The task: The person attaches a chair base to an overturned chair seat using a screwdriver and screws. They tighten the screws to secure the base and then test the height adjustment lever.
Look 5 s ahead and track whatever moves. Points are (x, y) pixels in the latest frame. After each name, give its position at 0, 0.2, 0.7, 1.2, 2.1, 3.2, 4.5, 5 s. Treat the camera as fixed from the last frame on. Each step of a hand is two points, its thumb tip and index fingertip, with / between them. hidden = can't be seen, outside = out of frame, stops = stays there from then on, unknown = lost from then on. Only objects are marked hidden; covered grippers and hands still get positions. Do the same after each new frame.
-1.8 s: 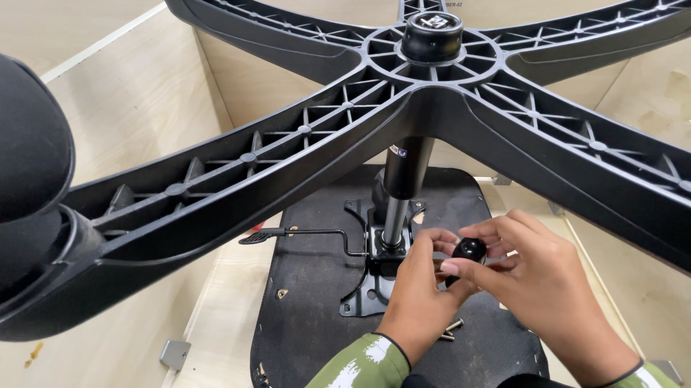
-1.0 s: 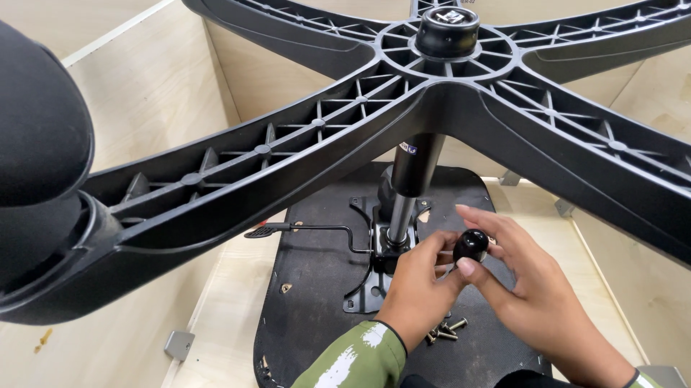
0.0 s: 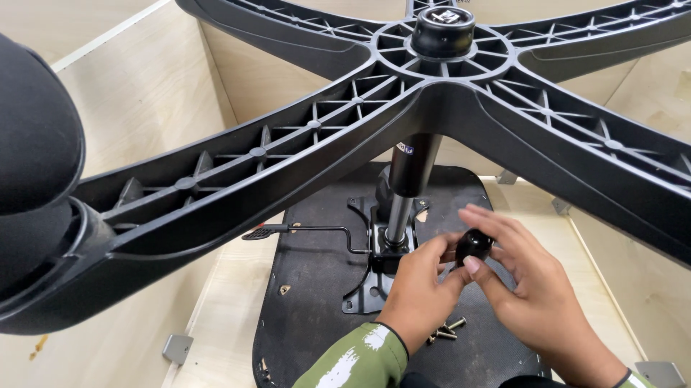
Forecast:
black-handled screwdriver: (471, 249) (466, 254) (464, 253) (470, 252) (465, 254) (464, 255) (484, 264) (476, 266)
left hand: (475, 266)/(467, 241) (472, 269)/(457, 237) (474, 275)/(463, 240) (479, 278)/(463, 237) (466, 280)/(461, 251) (450, 284)/(448, 231) (502, 278)/(491, 242) (506, 276)/(487, 243)
right hand: (463, 262)/(462, 217) (454, 264)/(462, 227) (455, 265)/(457, 224) (457, 263)/(466, 221) (452, 270)/(464, 227) (464, 281)/(461, 248) (467, 283)/(474, 272) (459, 288)/(463, 278)

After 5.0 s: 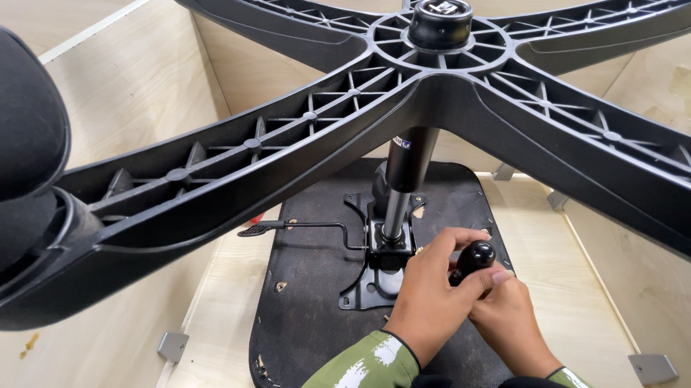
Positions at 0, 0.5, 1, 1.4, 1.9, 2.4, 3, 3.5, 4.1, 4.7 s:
black-handled screwdriver: (473, 261) (476, 259) (464, 246) (470, 251) (463, 260) (455, 257) (453, 246) (457, 242) (454, 254) (455, 249)
left hand: (503, 270)/(484, 238) (497, 261)/(480, 227) (475, 253)/(469, 225) (487, 265)/(468, 221) (502, 274)/(478, 242) (484, 258)/(464, 215) (474, 257)/(448, 223) (469, 254)/(453, 216) (484, 268)/(445, 209) (476, 266)/(454, 223)
right hand: (456, 284)/(460, 274) (458, 280)/(461, 262) (447, 305)/(447, 294) (442, 306)/(442, 283) (448, 295)/(451, 282) (440, 308)/(440, 289) (448, 294)/(450, 281) (445, 299)/(444, 283) (447, 299)/(451, 282) (447, 297)/(451, 290)

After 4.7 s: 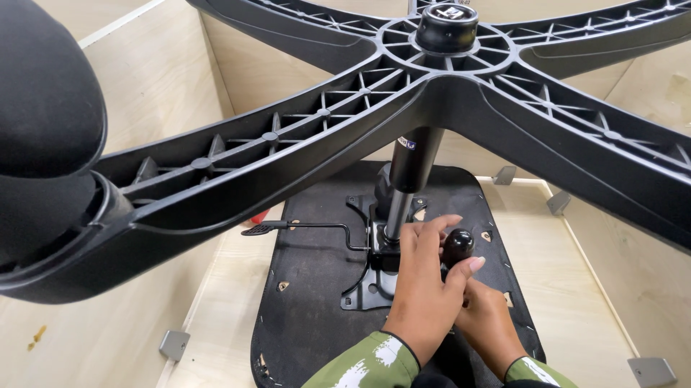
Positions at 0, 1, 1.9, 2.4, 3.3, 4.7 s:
left hand: (477, 264)/(456, 223) (480, 259)/(451, 205) (483, 265)/(454, 214) (471, 265)/(445, 216) (470, 265)/(443, 217) (473, 263)/(450, 211)

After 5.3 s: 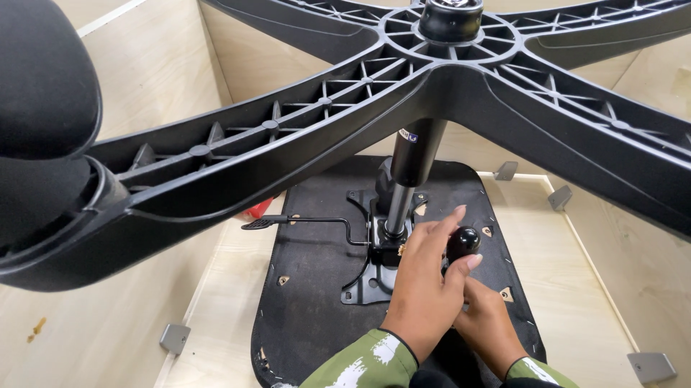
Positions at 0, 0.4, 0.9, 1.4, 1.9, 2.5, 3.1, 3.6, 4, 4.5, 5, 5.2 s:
left hand: (475, 260)/(462, 210) (493, 271)/(469, 224) (486, 267)/(459, 209) (475, 260)/(452, 204) (474, 256)/(440, 195) (465, 247)/(452, 205) (478, 257)/(464, 216) (483, 262)/(471, 224) (466, 251)/(462, 212) (473, 258)/(461, 209) (490, 263)/(479, 233) (476, 254)/(473, 219)

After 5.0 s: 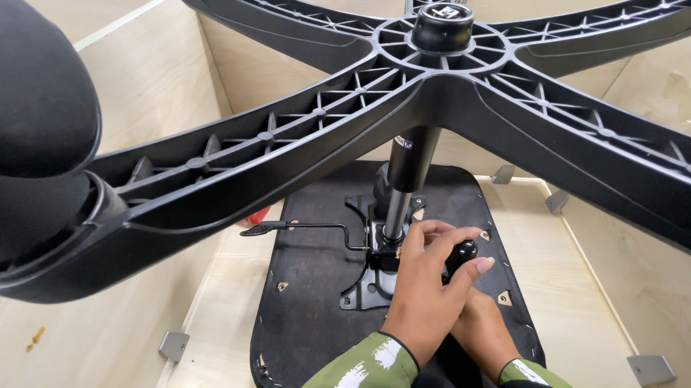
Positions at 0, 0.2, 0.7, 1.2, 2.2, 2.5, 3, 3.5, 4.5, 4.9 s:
black-handled screwdriver: (461, 255) (460, 251) (456, 249) (446, 249) (437, 258) (444, 249) (465, 250) (448, 245) (459, 248) (461, 253)
left hand: (487, 266)/(476, 236) (473, 257)/(470, 222) (474, 257)/(467, 231) (477, 257)/(449, 222) (466, 255)/(457, 231) (463, 256)/(451, 216) (474, 261)/(465, 225) (472, 253)/(459, 226) (480, 254)/(469, 228) (488, 257)/(462, 230)
right hand: (440, 305)/(441, 291) (440, 302)/(439, 289) (442, 307)/(441, 278) (445, 297)/(443, 282) (438, 302)/(439, 278) (444, 297)/(441, 278) (446, 294)/(449, 278) (447, 296)/(445, 271) (445, 303)/(445, 293) (445, 298)/(446, 287)

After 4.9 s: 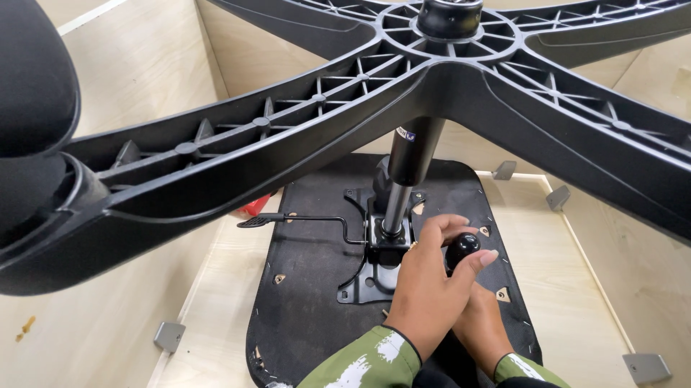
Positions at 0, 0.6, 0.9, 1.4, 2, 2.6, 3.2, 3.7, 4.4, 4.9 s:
black-handled screwdriver: (461, 250) (462, 246) (452, 236) (449, 239) (459, 241) (457, 239) (434, 231) (412, 226) stops
left hand: (489, 255)/(464, 227) (479, 256)/(458, 220) (460, 247)/(452, 211) (468, 245)/(460, 220) (465, 247)/(476, 224) (474, 250)/(470, 218) (442, 244)/(436, 199) (423, 234)/(408, 192) (426, 237)/(411, 196) (425, 244)/(412, 200)
right hand: (443, 295)/(444, 284) (436, 298)/(438, 285) (437, 299)/(438, 283) (438, 299)/(437, 285) (436, 303)/(438, 286) (442, 293)/(442, 281) (443, 300)/(445, 295) (446, 307)/(438, 302) stops

